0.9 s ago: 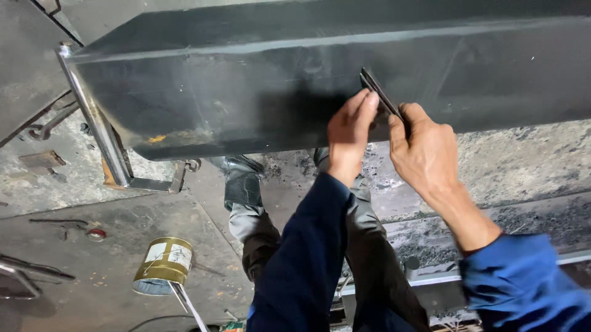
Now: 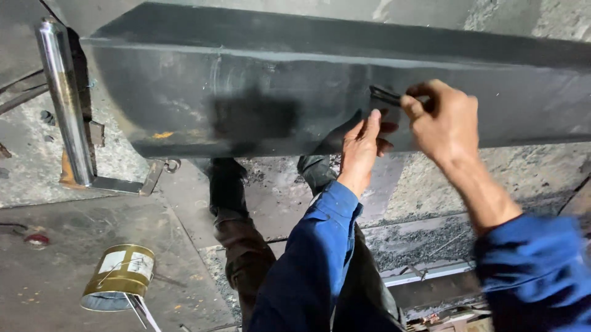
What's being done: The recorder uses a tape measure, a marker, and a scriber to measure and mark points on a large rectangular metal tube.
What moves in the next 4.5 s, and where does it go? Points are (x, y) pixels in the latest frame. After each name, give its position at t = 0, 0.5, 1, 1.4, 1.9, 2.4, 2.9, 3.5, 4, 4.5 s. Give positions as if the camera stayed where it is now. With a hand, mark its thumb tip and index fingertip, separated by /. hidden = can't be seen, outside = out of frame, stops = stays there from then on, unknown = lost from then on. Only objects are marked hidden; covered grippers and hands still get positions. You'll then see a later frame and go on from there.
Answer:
dark metal divider scriber: (395, 99) (398, 122) (368, 117) (390, 127) (495, 139) (505, 126) (504, 124) (503, 109) (525, 107) (513, 112)
left hand: (376, 115)/(388, 114) (380, 108)/(384, 118) (355, 118)/(360, 123) (351, 134)/(354, 130) (475, 127)/(467, 118) (487, 116)/(477, 107) (484, 114)/(476, 106) (482, 121)/(481, 116) (509, 109)/(517, 112) (496, 114)/(493, 124)
right hand: (402, 104)/(407, 97) (410, 133)/(421, 121) (370, 132)/(381, 128) (402, 137)/(397, 147) (507, 155)/(502, 150) (521, 141)/(517, 133) (522, 139)/(515, 135) (549, 121)/(531, 113) (543, 118)/(538, 121) (539, 141)/(542, 117)

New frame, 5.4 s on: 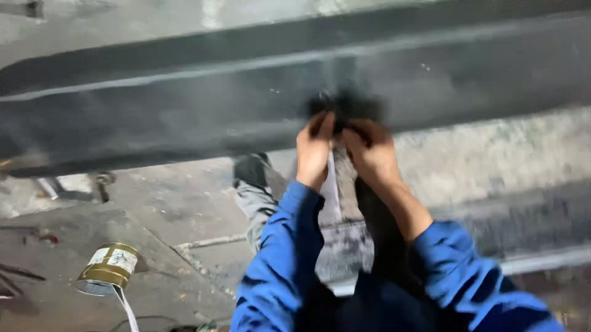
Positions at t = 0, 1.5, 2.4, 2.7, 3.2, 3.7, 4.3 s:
dark metal divider scriber: (336, 118) (446, 101) (449, 99) (438, 82) (445, 81) (443, 92) (442, 93)
left hand: (333, 120)/(335, 115) (432, 100)/(421, 91) (432, 102)/(430, 93) (431, 110)/(426, 98) (432, 88)/(442, 94) (431, 88)/(436, 95) (381, 117)/(387, 119)
right hand: (349, 135)/(346, 134) (459, 112)/(457, 105) (468, 105)/(470, 98) (480, 90)/(457, 82) (458, 97)/(457, 98) (447, 119)/(468, 92) (450, 90)/(449, 99)

